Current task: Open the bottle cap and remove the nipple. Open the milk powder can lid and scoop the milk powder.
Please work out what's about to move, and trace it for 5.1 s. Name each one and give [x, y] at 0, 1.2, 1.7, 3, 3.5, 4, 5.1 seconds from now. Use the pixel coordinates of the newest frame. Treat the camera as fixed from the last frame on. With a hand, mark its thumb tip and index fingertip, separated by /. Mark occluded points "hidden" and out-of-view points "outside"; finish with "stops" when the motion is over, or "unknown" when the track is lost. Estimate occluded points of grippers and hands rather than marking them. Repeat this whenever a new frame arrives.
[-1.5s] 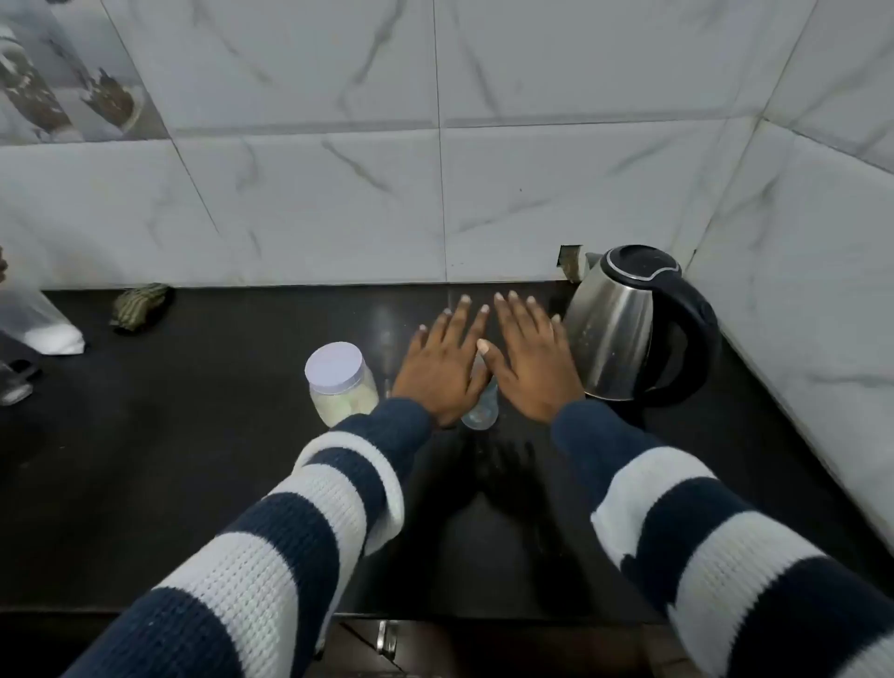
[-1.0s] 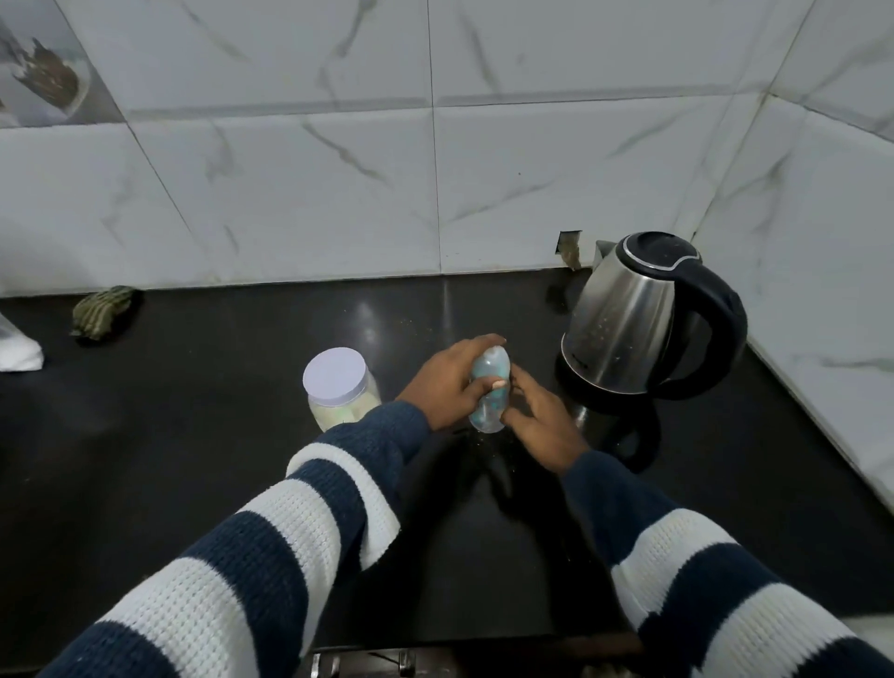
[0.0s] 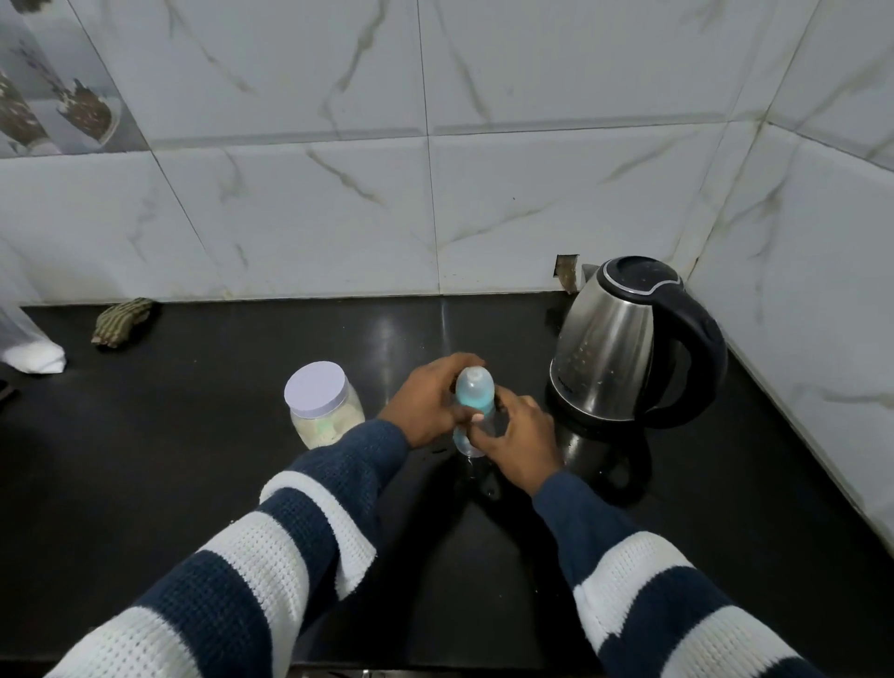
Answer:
teal and clear baby bottle cap: [475, 389] [483, 366] [425, 382] [278, 492] stops
lavender jar lid: [316, 387] [316, 387] [316, 387] [316, 387] [332, 388] [269, 406] hidden
clear jar of milk powder: [327, 412] [327, 412] [327, 412] [327, 412] [335, 421] [336, 407] [348, 423]
clear baby bottle: [472, 431] [477, 423] [475, 412] [463, 409] stops
left hand: [480, 414]/[483, 368] [504, 378]/[475, 347] [432, 398]/[426, 362] [322, 422]/[290, 353] [340, 405]/[351, 351] [254, 389]/[277, 396] [316, 401]/[329, 388]
right hand: [467, 422]/[481, 392] [464, 422]/[485, 394] [466, 422]/[479, 377] [404, 445]/[439, 375] [305, 439]/[338, 372] [313, 442]/[344, 380] [365, 390]/[355, 386]

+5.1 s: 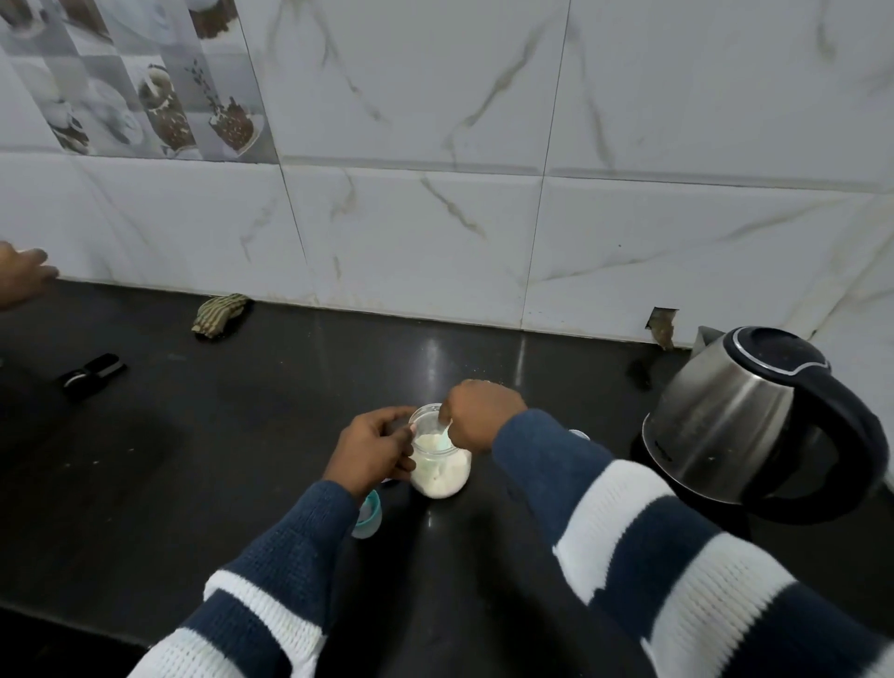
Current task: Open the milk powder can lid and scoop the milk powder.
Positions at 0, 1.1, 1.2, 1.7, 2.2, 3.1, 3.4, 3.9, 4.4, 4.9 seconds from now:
pale green measuring scoop: [443, 435] hidden hidden [457, 436] [494, 412] [607, 437] [603, 436] [593, 439] stops
left hand: [410, 427]/[423, 416] [423, 466]/[428, 437] [422, 465]/[429, 437] [419, 456]/[426, 435] [413, 434]/[415, 419] [597, 454]/[576, 429] stops
right hand: [460, 424]/[446, 417] [448, 447]/[448, 442] [442, 448]/[441, 448] [488, 445]/[484, 442] [521, 430]/[521, 431] [637, 457]/[632, 458] [626, 447]/[626, 448] [615, 452]/[610, 450] [613, 452]/[608, 452] [622, 445]/[616, 444]

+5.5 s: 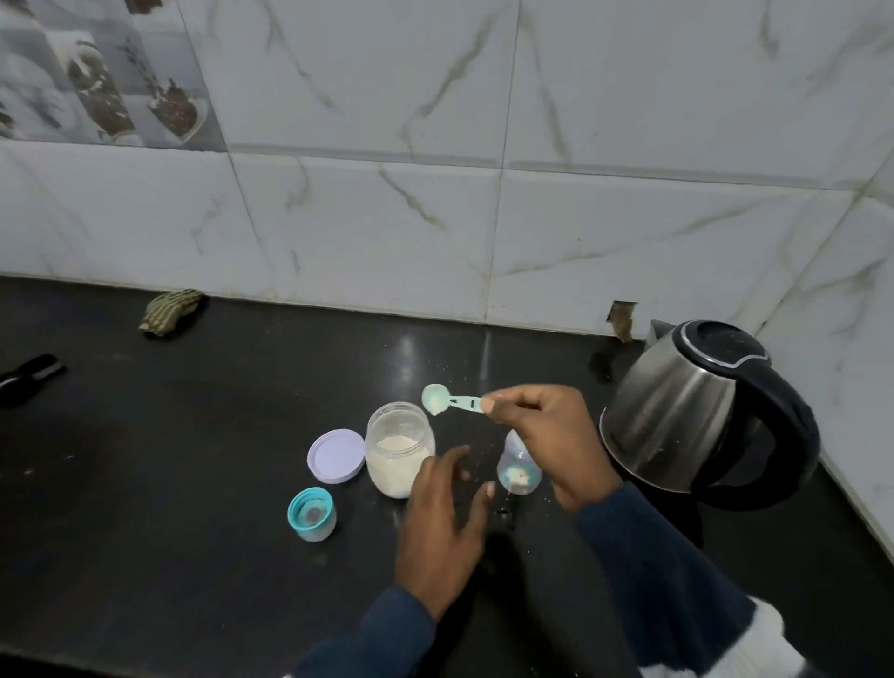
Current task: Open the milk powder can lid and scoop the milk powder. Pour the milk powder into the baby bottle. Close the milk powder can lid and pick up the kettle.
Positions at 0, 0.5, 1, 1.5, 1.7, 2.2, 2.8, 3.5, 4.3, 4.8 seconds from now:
lavender jar lid: [337, 456] [337, 456] [353, 444] [336, 365] [374, 382] [375, 415] stops
pale green measuring scoop: [451, 401] [392, 421] [394, 431] [394, 431] hidden hidden hidden hidden hidden hidden
steel kettle with black handle: [694, 410] [694, 410] [694, 410] [694, 410] [694, 410] [694, 410] [694, 410] [696, 410] [672, 439] [669, 447]
clear baby bottle: [520, 464] [520, 464] [520, 464] [520, 464] [520, 464] [520, 464] [520, 464] [520, 464] [525, 442] [525, 434]
left hand: [490, 484]/[472, 447] [329, 437]/[311, 392] [370, 469]/[356, 435] [359, 363]/[319, 343] [401, 404]/[362, 352] [391, 447]/[359, 385] [395, 444]/[374, 381] [539, 465]/[498, 393] [540, 442]/[531, 412] [544, 432]/[532, 403]
right hand: [485, 402]/[482, 401] [399, 413]/[392, 406] [368, 495]/[436, 426] [377, 476]/[425, 409] [369, 468]/[420, 404] [377, 469]/[415, 406] [430, 474]/[440, 471] [742, 431]/[760, 427] [766, 438]/[785, 434] [733, 422]/[750, 420]

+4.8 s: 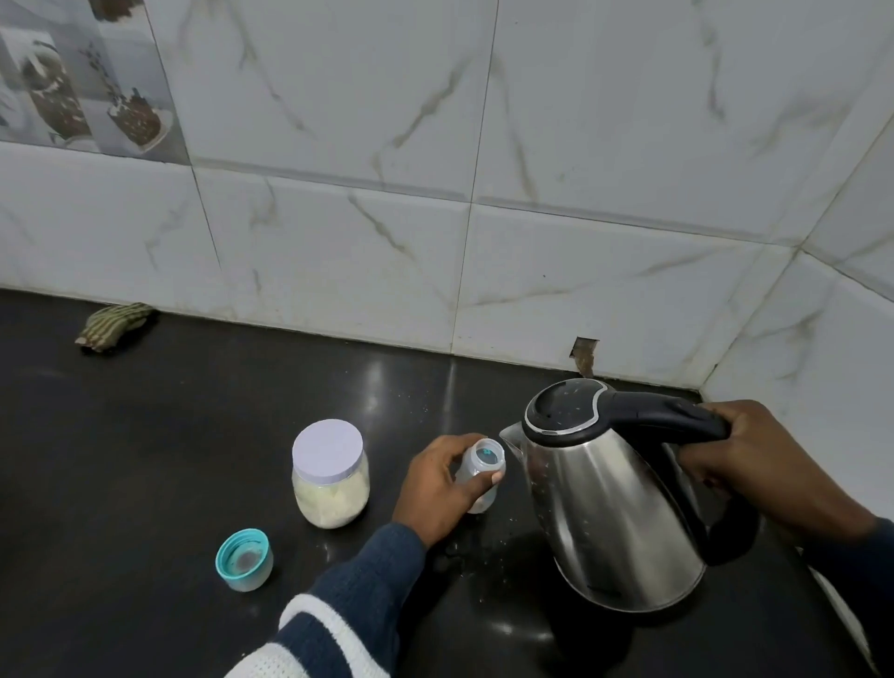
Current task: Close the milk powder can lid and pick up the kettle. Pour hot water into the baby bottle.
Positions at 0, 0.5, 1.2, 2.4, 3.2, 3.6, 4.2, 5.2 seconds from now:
steel kettle with black handle: [622, 492] [635, 496] [629, 482] [627, 489] [629, 481] [631, 490] [639, 476] [646, 472]
left hand: [499, 472]/[488, 440] [510, 469]/[498, 436] [507, 480]/[499, 448] [504, 483]/[493, 454] [499, 489]/[480, 447] [406, 467]/[398, 446] [422, 565]/[429, 540] [415, 581]/[425, 552]
right hand: [682, 469]/[697, 469] [686, 458]/[694, 451] [659, 432]/[669, 422] [655, 445]/[663, 436] [654, 437]/[664, 427] [646, 443]/[660, 437] [654, 430]/[666, 421] [662, 425]/[666, 414]

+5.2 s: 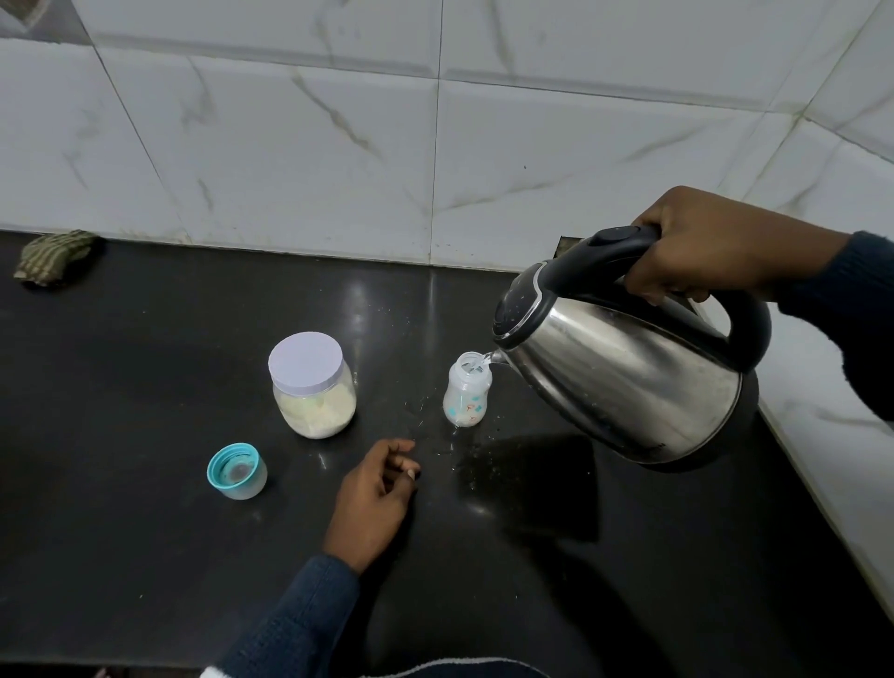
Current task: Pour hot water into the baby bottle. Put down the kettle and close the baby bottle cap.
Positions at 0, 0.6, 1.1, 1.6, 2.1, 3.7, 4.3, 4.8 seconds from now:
teal and clear baby bottle cap: [237, 471] [237, 471] [237, 471] [237, 471] [237, 471] [237, 471] [488, 451] [491, 337]
steel kettle with black handle: [631, 350] [630, 368] [617, 358] [607, 348] [615, 364] [700, 324] stops
left hand: [408, 476]/[416, 450] [407, 475]/[415, 449] [407, 476]/[415, 449] [406, 477]/[415, 449] [401, 481]/[415, 448] [264, 474]/[234, 432] [482, 419]/[498, 439] [495, 406]/[471, 365]
right hand: [650, 298]/[655, 286] [664, 321]/[677, 308] [649, 316]/[661, 302] [634, 307]/[646, 291] [673, 341]/[688, 332] [620, 492]/[675, 468] [480, 482]/[488, 421] [497, 360]/[477, 321]

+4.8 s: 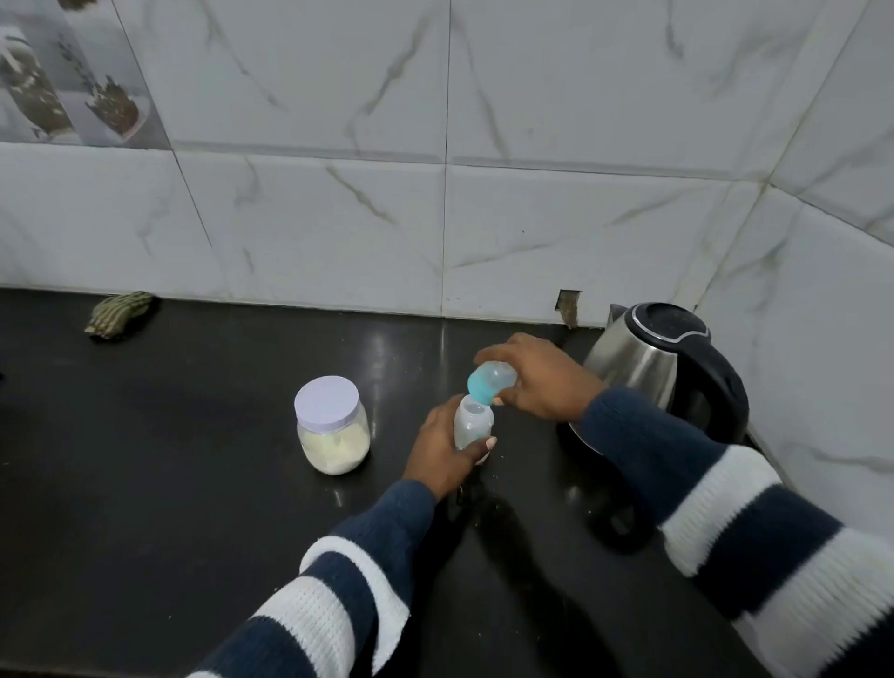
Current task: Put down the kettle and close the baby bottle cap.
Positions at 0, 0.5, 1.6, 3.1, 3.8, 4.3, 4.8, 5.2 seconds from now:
teal and clear baby bottle cap: [492, 380] [475, 401] [475, 404] [479, 403] [479, 406] [475, 400] stops
right hand: [494, 400]/[476, 365] [482, 412]/[462, 393] [470, 415]/[453, 393] [475, 421]/[455, 375] [475, 419]/[459, 376] [455, 408]/[478, 377] [464, 410]/[471, 375] [444, 406]/[480, 380]

